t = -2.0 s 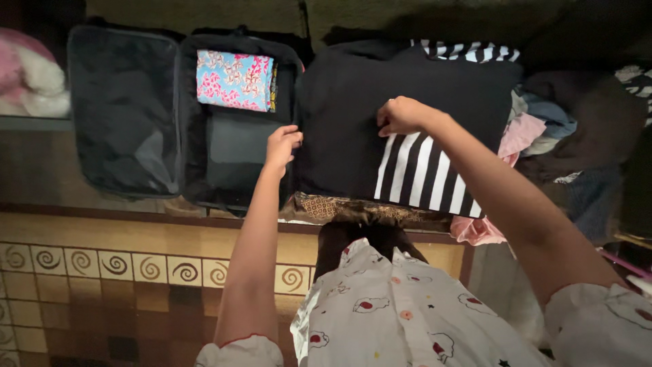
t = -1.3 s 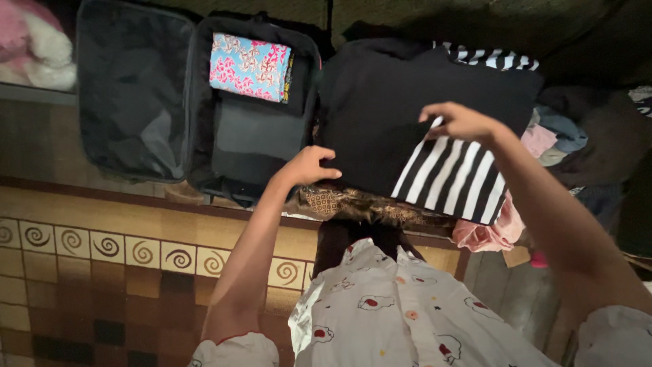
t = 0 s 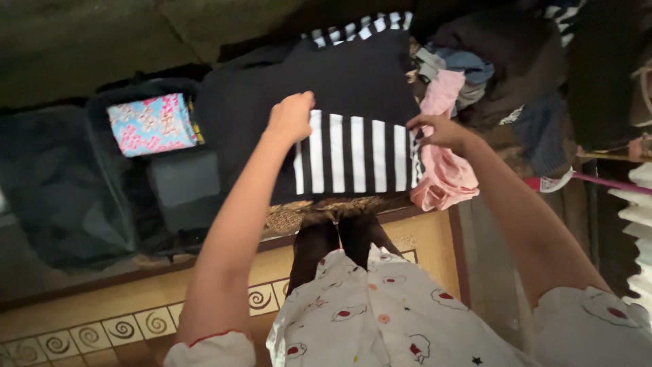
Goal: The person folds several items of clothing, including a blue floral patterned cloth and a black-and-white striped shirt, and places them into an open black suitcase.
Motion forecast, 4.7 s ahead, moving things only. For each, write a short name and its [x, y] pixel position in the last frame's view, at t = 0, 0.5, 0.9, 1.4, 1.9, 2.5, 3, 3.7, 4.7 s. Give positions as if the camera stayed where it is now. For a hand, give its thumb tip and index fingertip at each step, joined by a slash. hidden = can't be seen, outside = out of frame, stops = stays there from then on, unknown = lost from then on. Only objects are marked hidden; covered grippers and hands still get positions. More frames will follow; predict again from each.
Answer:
black shirt with striped sleeves: [311, 120] [308, 119] [308, 114] [310, 110] [312, 113] [312, 109] [324, 108] [319, 125] [320, 125]
left hand: [304, 119]/[310, 107] [282, 143]/[282, 121] [272, 132]/[271, 119] [273, 120]/[258, 103] [239, 160]/[223, 156] [276, 146]/[259, 125] [325, 160]/[310, 126] [329, 179]/[316, 145] [329, 180]/[314, 148]
right hand: [421, 144]/[408, 128] [423, 155]/[415, 140] [438, 119]/[434, 112] [426, 103]/[425, 93] [421, 136]/[417, 144] [404, 112]/[425, 89] [373, 138]/[396, 105] [413, 123]/[412, 115] [428, 104]/[429, 99]

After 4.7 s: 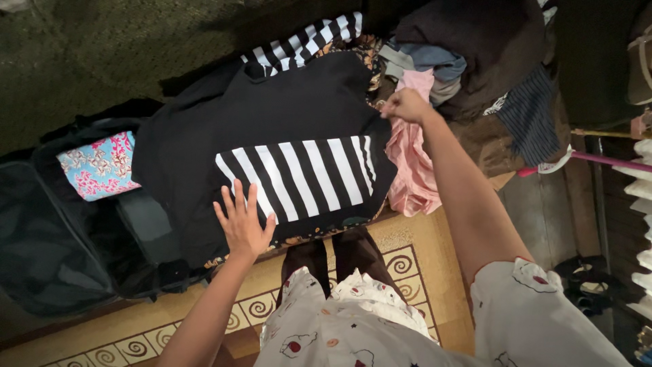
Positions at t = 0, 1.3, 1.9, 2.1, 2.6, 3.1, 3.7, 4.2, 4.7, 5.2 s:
black shirt with striped sleeves: [265, 153] [262, 151] [260, 156] [263, 157] [259, 158] [282, 161] [269, 162] [259, 160] [254, 166] [263, 154]
left hand: [271, 215]/[252, 185] [269, 211]/[250, 181] [273, 210]/[254, 177] [277, 210]/[257, 178] [227, 180]/[192, 160] [182, 126]/[174, 130] [164, 119]/[160, 122] [138, 139]/[133, 140] [156, 185]/[151, 179] [163, 174]/[152, 163]
right hand: [386, 115]/[388, 110] [362, 113]/[362, 103] [278, 153]/[263, 125] [265, 174]/[249, 148] [280, 109]/[284, 80] [302, 89]/[319, 80] [325, 77]/[336, 72] [382, 89]/[383, 65] [388, 129]/[388, 113] [412, 117]/[412, 102]

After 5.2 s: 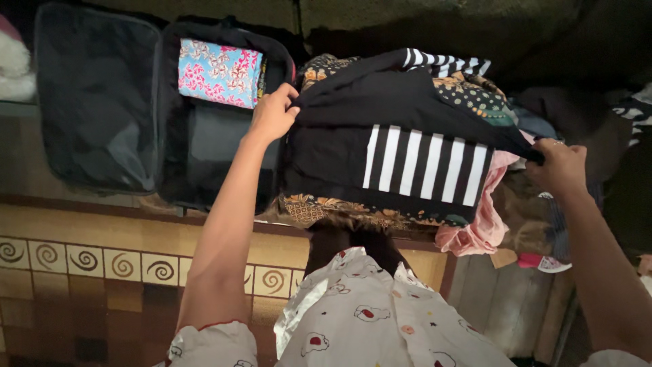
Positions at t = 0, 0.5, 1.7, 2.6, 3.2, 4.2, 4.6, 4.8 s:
black shirt with striped sleeves: [392, 138] [391, 134] [379, 139] [375, 133] [387, 153] [395, 177] [390, 172] [390, 168]
left hand: [297, 112]/[294, 97] [321, 90]/[304, 68] [316, 100]/[308, 82] [313, 101]/[306, 84] [298, 120]/[301, 114] [380, 188]/[397, 170] [363, 168]/[376, 163] [365, 166]/[367, 164]
right hand: [528, 164]/[534, 152] [489, 153]/[498, 135] [420, 55]/[410, 64] [456, 29]/[448, 25] [530, 96]/[537, 88] [442, 253]/[444, 221] [476, 241]/[487, 207] [490, 214]/[495, 209]

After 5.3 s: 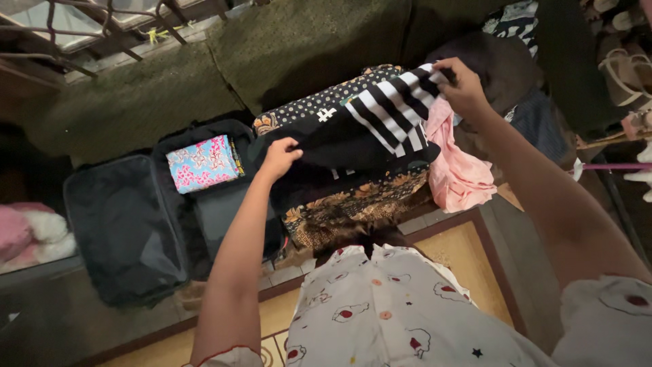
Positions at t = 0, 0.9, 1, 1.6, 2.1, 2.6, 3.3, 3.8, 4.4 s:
black shirt with striped sleeves: [341, 151] [343, 152] [344, 153] [350, 138] [347, 148] stops
left hand: [301, 153]/[297, 145] [399, 144]/[394, 134] [393, 143]/[392, 137] [375, 137]/[374, 138] [396, 166]/[396, 163] [398, 171]/[397, 151] [303, 163]/[289, 177] [302, 161]/[300, 160] [311, 158]/[304, 155]
right hand: [435, 82]/[436, 70] [413, 79]/[413, 83] [413, 74]/[411, 78] [451, 1]/[434, 1] [464, 107]/[457, 103] [448, 95]/[444, 95] [428, 105]/[434, 117] [419, 104]/[414, 109] [435, 103]/[426, 110]

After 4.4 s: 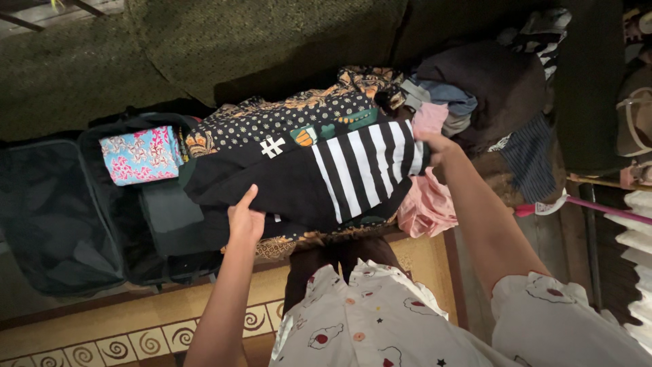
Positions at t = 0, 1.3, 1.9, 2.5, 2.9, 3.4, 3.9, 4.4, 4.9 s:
left hand: [255, 188]/[250, 179] [233, 173]/[242, 171] [271, 193]/[266, 202] [283, 179]/[281, 147] [284, 192]/[290, 184] [307, 206]/[302, 185] [324, 189]/[317, 192] [317, 172]/[318, 174] [319, 186]/[314, 181]
right hand: [410, 133]/[401, 137] [434, 154]/[430, 149] [437, 190]/[431, 187] [396, 182]/[389, 175] [398, 227]/[396, 226] [398, 150]/[402, 131] [422, 137]/[424, 130] [398, 146]/[402, 127] [417, 144]/[419, 140]

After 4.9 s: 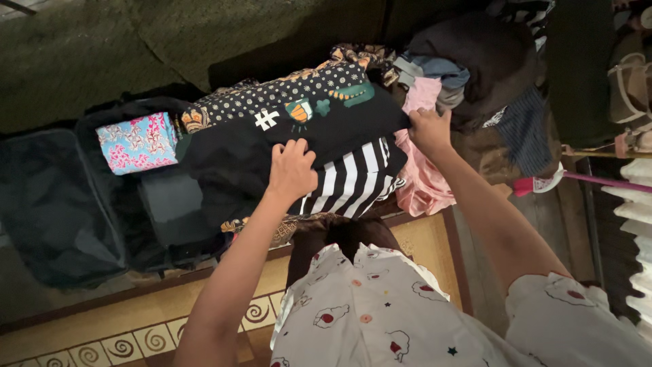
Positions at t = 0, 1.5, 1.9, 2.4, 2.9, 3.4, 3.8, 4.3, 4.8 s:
black shirt with striped sleeves: [293, 158] [290, 181] [291, 169] [290, 168] [290, 165] [292, 167] [291, 166] [285, 166] [291, 166]
left hand: [313, 169]/[308, 164] [339, 165]/[297, 125] [337, 166]/[297, 125] [335, 166]/[297, 123] [269, 154]/[217, 135] [226, 143]/[214, 127] [213, 132]/[206, 134] [246, 135]/[242, 124] [277, 172]/[271, 131]
right hand: [412, 126]/[414, 121] [369, 109]/[370, 123] [354, 103]/[354, 84] [315, 148]/[308, 112] [317, 138]/[311, 102] [318, 138]/[313, 103] [321, 139]/[316, 104] [320, 139]/[316, 106] [325, 150]/[320, 128]

